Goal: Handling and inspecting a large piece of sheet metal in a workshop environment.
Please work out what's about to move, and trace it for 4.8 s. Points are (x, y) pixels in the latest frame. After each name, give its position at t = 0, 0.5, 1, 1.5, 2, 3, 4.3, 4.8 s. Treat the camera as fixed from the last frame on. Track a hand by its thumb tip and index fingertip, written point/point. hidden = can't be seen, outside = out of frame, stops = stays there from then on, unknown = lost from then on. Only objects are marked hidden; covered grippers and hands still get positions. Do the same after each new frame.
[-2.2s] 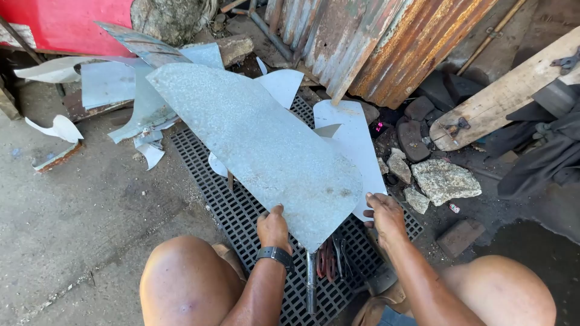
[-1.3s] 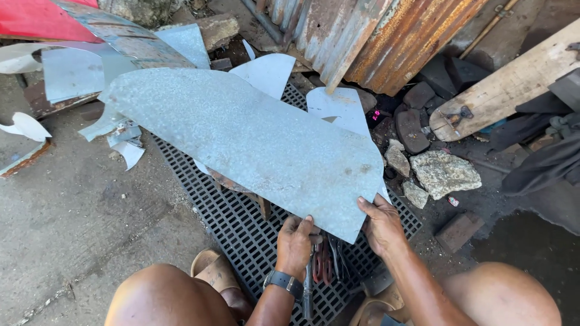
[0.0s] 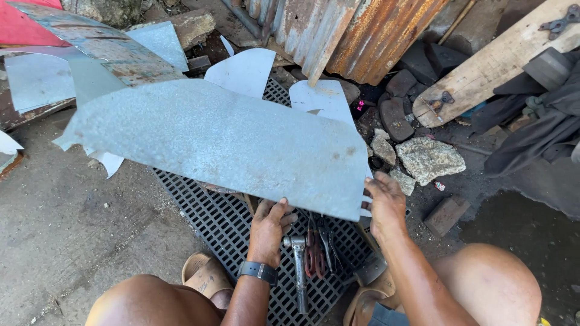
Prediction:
large galvanized metal sheet: (227, 145) (224, 140) (218, 140) (218, 140) (218, 140) (218, 140) (212, 128) (211, 131)
left hand: (284, 198)/(278, 197) (301, 204)/(299, 200) (228, 175)/(225, 168) (244, 202)/(240, 180) (260, 220)/(256, 199) (343, 288)/(337, 267) (233, 179)/(226, 150) (234, 174)/(218, 146)
right hand: (363, 179)/(374, 175) (400, 166)/(405, 162) (411, 163)/(415, 154) (442, 126)/(447, 115) (396, 177)/(394, 168) (379, 182)/(379, 172) (360, 160)/(366, 147) (380, 168)/(380, 157)

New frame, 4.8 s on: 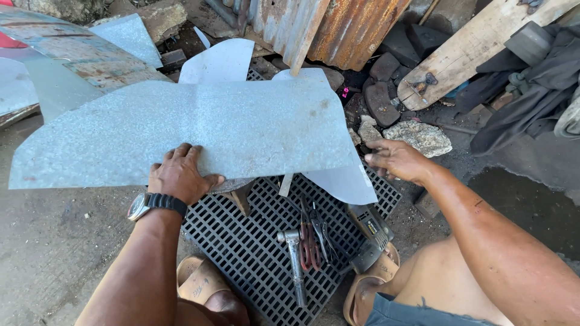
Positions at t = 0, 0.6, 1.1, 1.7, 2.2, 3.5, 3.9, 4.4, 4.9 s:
large galvanized metal sheet: (190, 132) (181, 123) (186, 122) (177, 125) (176, 125) (178, 124) (179, 122) (181, 122) (193, 120)
left hand: (220, 176)/(200, 147) (144, 136)/(122, 136) (48, 173)/(31, 188) (28, 176)/(37, 184) (30, 169)/(41, 179) (16, 171)/(31, 181) (16, 173)/(41, 177) (39, 162)/(46, 168) (70, 172)/(73, 173)
right hand: (370, 159)/(369, 146) (394, 186)/(392, 172) (386, 186)/(383, 169) (382, 185)/(379, 170) (378, 183)/(376, 168) (372, 182)/(370, 167) (370, 181)/(368, 167) (347, 121)/(346, 124) (366, 151)/(364, 148)

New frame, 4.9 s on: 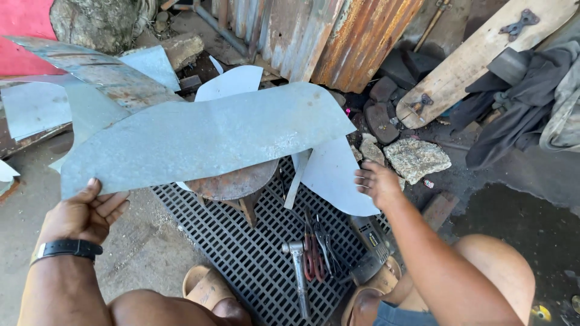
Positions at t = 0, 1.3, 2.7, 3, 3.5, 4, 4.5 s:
large galvanized metal sheet: (207, 136) (262, 162) (281, 162) (272, 148) (288, 136) (281, 162) (228, 150)
left hand: (97, 181)/(100, 181) (178, 163)/(156, 150) (204, 166)/(186, 152) (198, 138)/(173, 120) (221, 130)/(183, 96) (194, 146)/(166, 148) (141, 139)/(133, 153)
right hand: (365, 165)/(363, 162) (348, 167)/(362, 149) (319, 214)/(324, 173) (344, 169)/(334, 157) (347, 144)/(344, 140) (335, 156)/(335, 153) (314, 116)/(311, 106)

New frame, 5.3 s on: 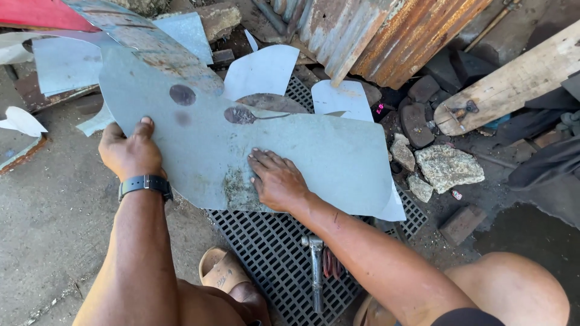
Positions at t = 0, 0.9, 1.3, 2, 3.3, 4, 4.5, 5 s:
large galvanized metal sheet: (240, 154) (224, 139) (223, 146) (193, 136) (222, 135) (227, 136) (229, 136) (237, 132)
smaller pale metal sheet with rounded corners: (344, 104) (344, 104) (344, 104) (344, 104) (366, 156) (365, 153) (365, 152) (398, 141)
left hand: (146, 121)/(135, 138) (133, 100)/(120, 119) (134, 111)/(122, 122) (69, 104)/(67, 115) (134, 159)/(120, 167) (119, 200)/(114, 154) (108, 153)/(108, 137) (125, 132)/(127, 116)
right hand: (251, 179)/(249, 156) (262, 176)/(250, 147) (264, 185)/(250, 159) (324, 159)/(325, 134) (391, 200)/(395, 203) (393, 207)/(397, 212) (402, 210)/(401, 205) (474, 189)/(463, 181)

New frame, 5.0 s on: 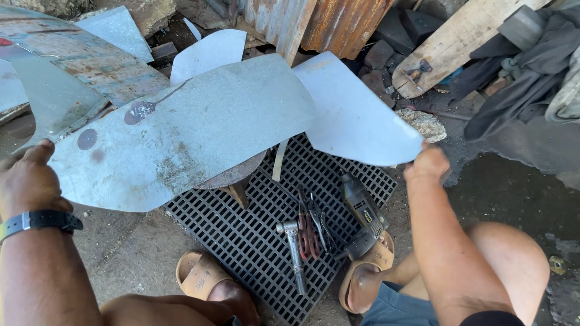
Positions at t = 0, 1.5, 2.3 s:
smaller pale metal sheet with rounded corners: (353, 116) (319, 165) (306, 186)
left hand: (46, 156)/(46, 138) (296, 228)/(295, 220) (278, 223)/(267, 211)
right hand: (430, 152)/(420, 147) (373, 262)/(367, 240) outside/(474, 324)

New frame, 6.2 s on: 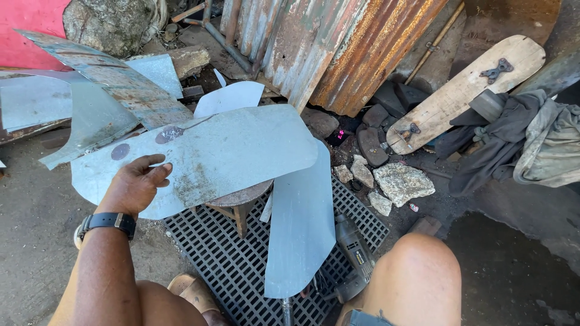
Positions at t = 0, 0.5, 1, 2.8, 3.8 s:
left hand: (169, 166)/(168, 158) (170, 168)/(169, 160) (169, 167)/(168, 159) (111, 179)/(100, 184) (102, 187)/(96, 202)

